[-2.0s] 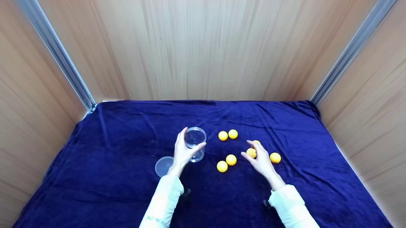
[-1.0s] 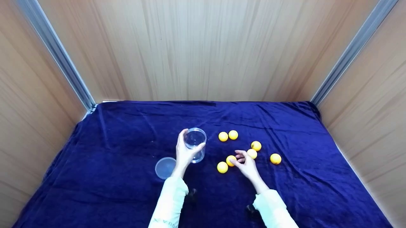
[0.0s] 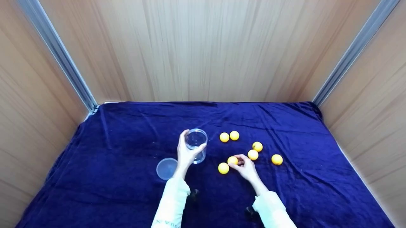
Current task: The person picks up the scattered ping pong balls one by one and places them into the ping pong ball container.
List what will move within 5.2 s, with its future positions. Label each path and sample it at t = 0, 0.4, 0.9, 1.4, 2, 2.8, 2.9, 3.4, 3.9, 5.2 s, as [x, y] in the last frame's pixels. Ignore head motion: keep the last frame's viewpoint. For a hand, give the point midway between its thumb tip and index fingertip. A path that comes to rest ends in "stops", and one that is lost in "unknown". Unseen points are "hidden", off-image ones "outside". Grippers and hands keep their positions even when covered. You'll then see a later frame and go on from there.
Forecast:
orange ping pong ball: [233, 161] [232, 159] [228, 153] [220, 144] [210, 134] [195, 146] stops
right hand: [229, 161] [228, 159] [224, 153] [216, 144] [206, 134] [198, 129] [199, 130] [207, 135] [213, 146] [219, 168]

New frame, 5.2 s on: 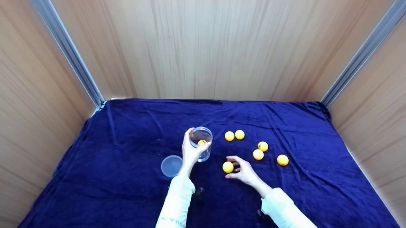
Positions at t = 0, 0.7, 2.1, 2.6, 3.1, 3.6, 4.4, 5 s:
orange ping pong ball: [228, 167] [227, 164] [209, 141] [202, 135] [202, 145] [202, 155] stops
right hand: [224, 167] [223, 164] [205, 142] [199, 135] [197, 133] [206, 132] [238, 135] [261, 141]

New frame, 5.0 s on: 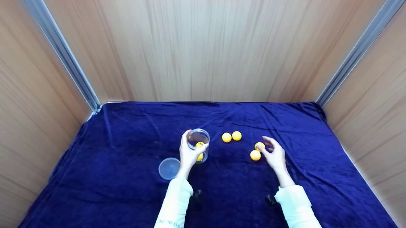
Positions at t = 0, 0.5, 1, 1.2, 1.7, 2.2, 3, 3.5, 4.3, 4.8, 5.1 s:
orange ping pong ball: [279, 160] [279, 160] [279, 160] [279, 160] [279, 160] [280, 160] [276, 156] [266, 148] [238, 137] [224, 133] [217, 132]
right hand: [258, 142] [270, 147] [276, 152] [277, 154] [275, 159] [275, 160] [272, 155] [262, 148] [234, 138] [220, 134] [213, 132]

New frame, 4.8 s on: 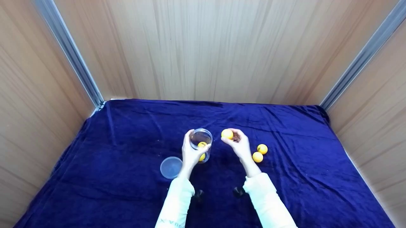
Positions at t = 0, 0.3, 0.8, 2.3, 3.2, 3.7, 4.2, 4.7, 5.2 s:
orange ping pong ball: [227, 134] [220, 132] [210, 132] [198, 142] stops
right hand: [223, 135] [216, 133] [206, 133] [225, 139] [246, 150] [252, 154] stops

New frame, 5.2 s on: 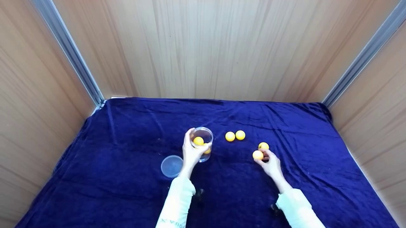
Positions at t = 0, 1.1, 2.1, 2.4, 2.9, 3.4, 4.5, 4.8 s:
orange ping pong ball: [258, 155] [234, 145] [212, 133] [208, 133] hidden hidden hidden hidden
right hand: [254, 155] [231, 144] [208, 133] [205, 132] [209, 133] [218, 134] [248, 133] [254, 135]

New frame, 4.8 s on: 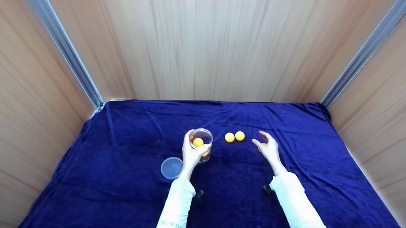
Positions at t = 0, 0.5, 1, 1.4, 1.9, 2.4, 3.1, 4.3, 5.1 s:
orange ping pong ball: [263, 147] [263, 147] [263, 147] [264, 148] [262, 148] [256, 146] [240, 141] [212, 133] [205, 140]
right hand: [253, 136] [257, 140] [258, 145] [258, 147] [256, 147] [250, 145] [235, 140] [206, 133] [207, 128]

